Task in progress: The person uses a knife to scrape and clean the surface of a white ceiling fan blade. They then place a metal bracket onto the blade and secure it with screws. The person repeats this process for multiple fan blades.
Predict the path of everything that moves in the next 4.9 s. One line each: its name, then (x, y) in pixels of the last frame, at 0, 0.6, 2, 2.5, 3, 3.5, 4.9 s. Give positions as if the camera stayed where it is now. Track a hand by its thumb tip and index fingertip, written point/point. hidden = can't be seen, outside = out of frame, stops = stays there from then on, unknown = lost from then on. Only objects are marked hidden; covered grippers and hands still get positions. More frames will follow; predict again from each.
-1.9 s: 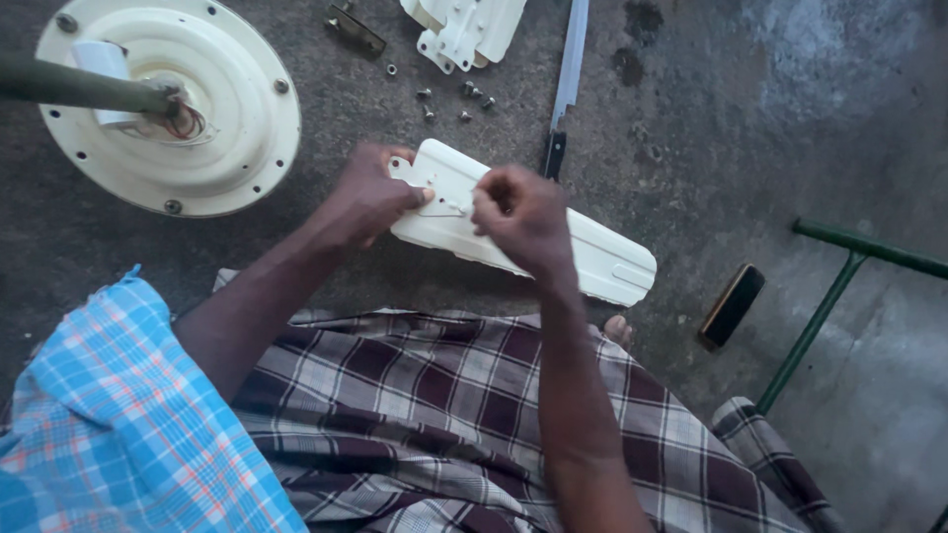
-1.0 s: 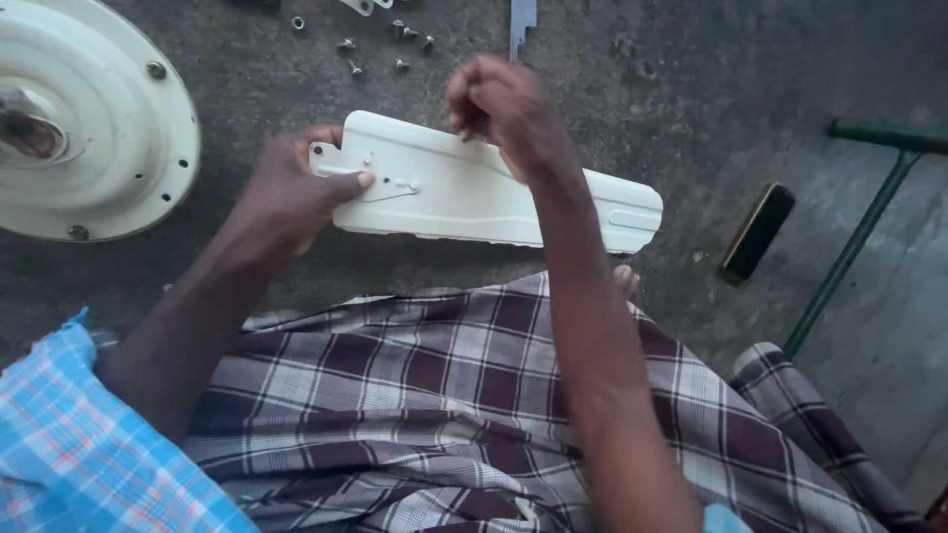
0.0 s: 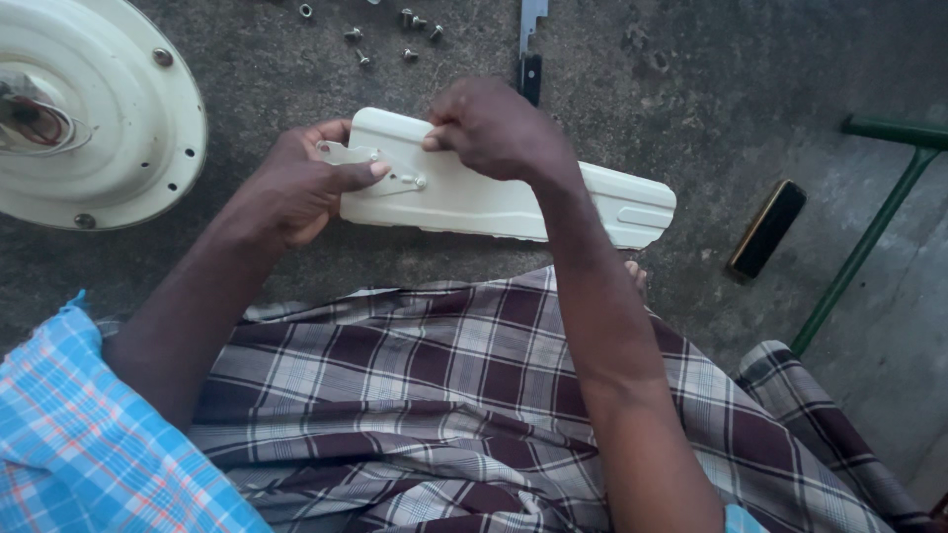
white ceiling fan blade: (501, 187) (493, 231) (490, 184) (487, 182) (489, 184) stops
left hand: (383, 170)/(375, 133) (358, 143)/(365, 120) (369, 161)/(381, 137) (320, 93)/(372, 129) (371, 167)/(387, 134) (376, 193)/(387, 136) (382, 198)/(381, 143)
right hand: (424, 138)/(434, 137) (431, 212)/(450, 207) (435, 137)/(450, 129) (426, 135)/(446, 127) (426, 138)/(447, 132) stops

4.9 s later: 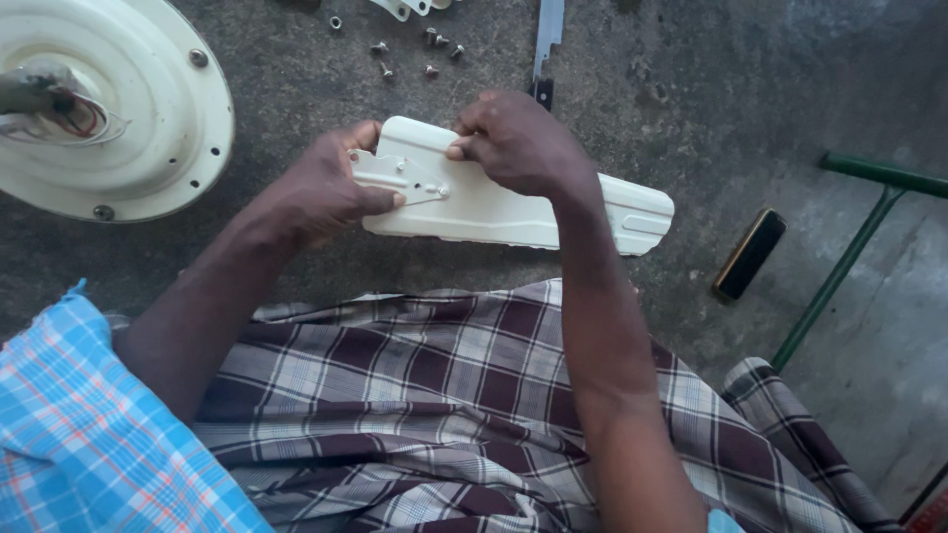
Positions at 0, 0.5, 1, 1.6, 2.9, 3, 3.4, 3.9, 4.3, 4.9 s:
left hand: (403, 203)/(403, 149) (398, 201)/(402, 151) (397, 197)/(398, 146) (399, 192)/(396, 154) (407, 169)/(412, 150) (401, 154)/(415, 157) (396, 144)/(414, 166) (395, 204)/(409, 160) stops
right hand: (448, 149)/(466, 148) (494, 130)/(482, 119) (488, 153)/(474, 143) (468, 166)/(490, 129) (459, 171)/(484, 145) stops

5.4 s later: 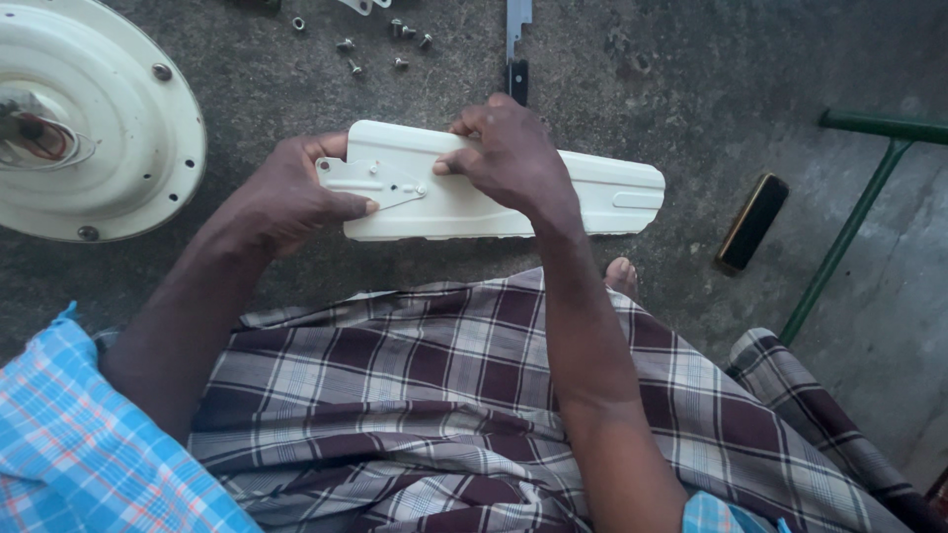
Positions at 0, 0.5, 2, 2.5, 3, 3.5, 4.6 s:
white ceiling fan blade: (496, 188) (496, 189) (489, 184) (496, 187) (505, 203) (495, 211) (488, 173)
left hand: (371, 211)/(374, 156) (381, 210)/(381, 157) (372, 210)/(385, 166) (375, 206)/(388, 147) (367, 212)/(390, 146) (360, 236)/(394, 156) (349, 197)/(368, 175)
right hand: (437, 170)/(461, 138) (435, 171)/(462, 139) (446, 163)/(444, 130) (442, 154)/(449, 138) (448, 185)/(456, 164) (445, 217)/(459, 203) (448, 226)/(458, 213)

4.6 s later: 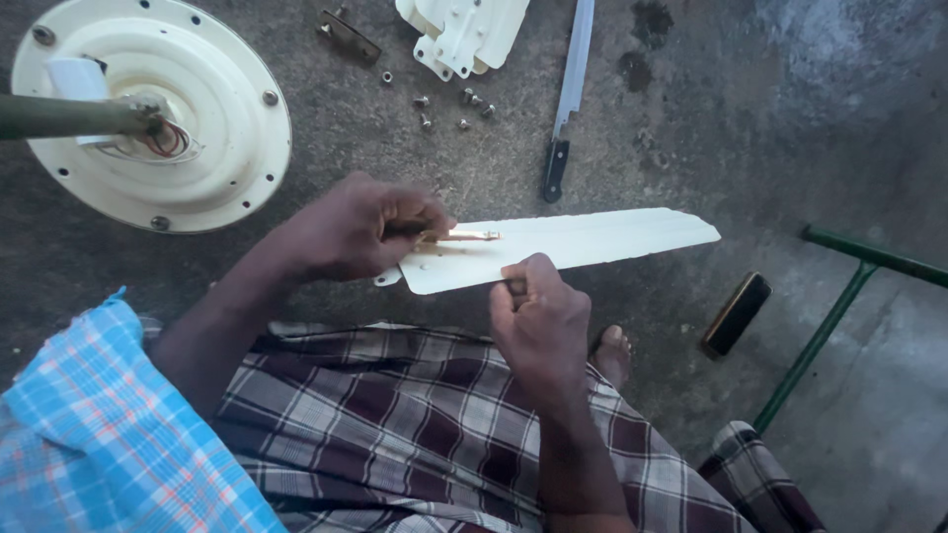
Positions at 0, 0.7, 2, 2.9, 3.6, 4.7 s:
white ceiling fan blade: (545, 244) (550, 243) (553, 242) (546, 267) (547, 234) (550, 235)
gold decorative bracket: (449, 235) (455, 250) (456, 257) hidden hidden hidden
left hand: (416, 243)/(438, 226) (428, 260)/(443, 243) (409, 275)/(467, 240) (421, 262)/(448, 239) (414, 232)/(438, 208) (429, 219)/(453, 201)
right hand: (500, 283)/(511, 273) (508, 279)/(517, 272) (513, 275)/(522, 264) (494, 231)/(499, 218) (501, 262)/(498, 251) (467, 251)/(450, 231)

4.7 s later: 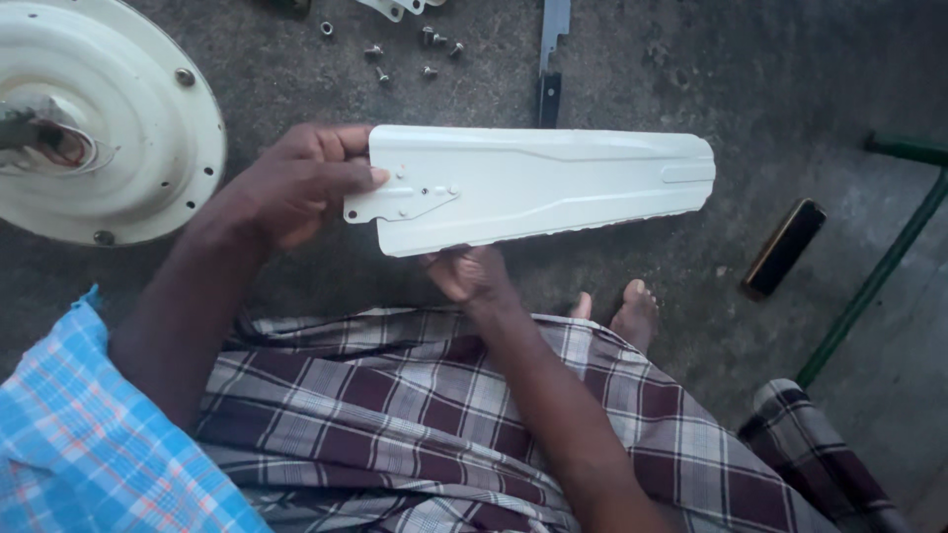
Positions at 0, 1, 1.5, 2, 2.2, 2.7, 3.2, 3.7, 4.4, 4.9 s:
left hand: (378, 182)/(410, 158) (391, 189)/(418, 164) (390, 190)/(404, 161) (392, 193)/(411, 159) (399, 195)/(417, 159) (399, 197)/(407, 161) (401, 199)/(412, 161) (396, 190)/(401, 158) (378, 178)/(387, 155) (382, 183)/(392, 158)
right hand: (448, 211)/(429, 192) (460, 207)/(431, 184) (462, 203)/(430, 181) (451, 205)/(423, 181) (455, 210)/(422, 181) (462, 207)/(432, 173) (461, 215)/(431, 181) (462, 201)/(436, 175) (432, 271)/(422, 276) (466, 199)/(456, 187)

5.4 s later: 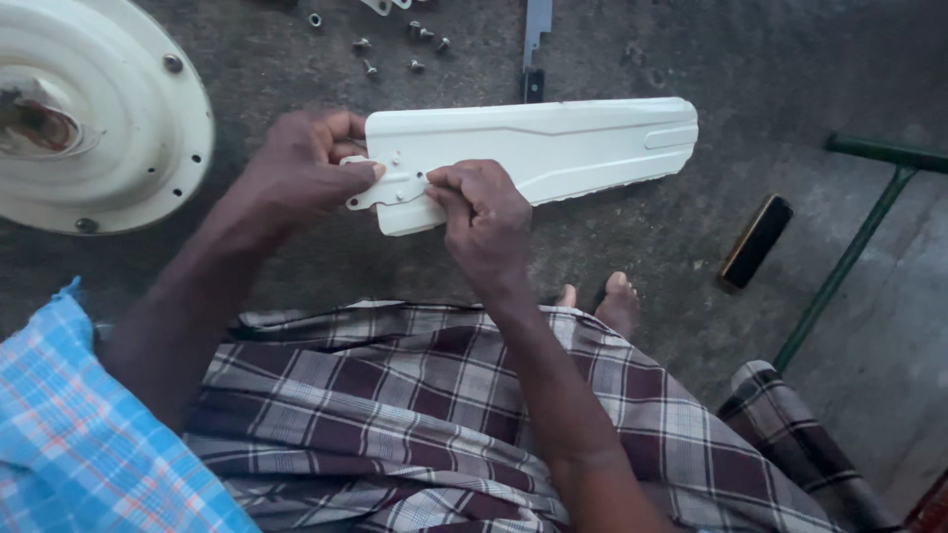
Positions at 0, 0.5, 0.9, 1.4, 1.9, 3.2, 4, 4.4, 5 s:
white ceiling fan blade: (527, 157) (523, 160) (524, 161) (526, 162) (525, 161) (526, 170) (522, 171) (518, 167) (508, 165)
small metal screw: (427, 179) (419, 181) (421, 182) (423, 184) (424, 182) (422, 192) (421, 193) (414, 189) (403, 183)
left hand: (380, 171)/(386, 143) (377, 178)/(384, 151) (380, 182)/(384, 156) (382, 183)/(386, 153) (383, 184)/(385, 158) (411, 195)/(412, 171) (410, 194)/(412, 169) (404, 189)/(411, 164) (389, 184)/(394, 159)
right hand: (436, 186)/(434, 176) (426, 190)/(425, 176) (428, 186)/(425, 176) (436, 182)/(427, 178) (429, 182)/(435, 177) (426, 191)/(439, 181) (520, 110)/(530, 106) (512, 82)/(543, 68) (533, 76)/(566, 54)

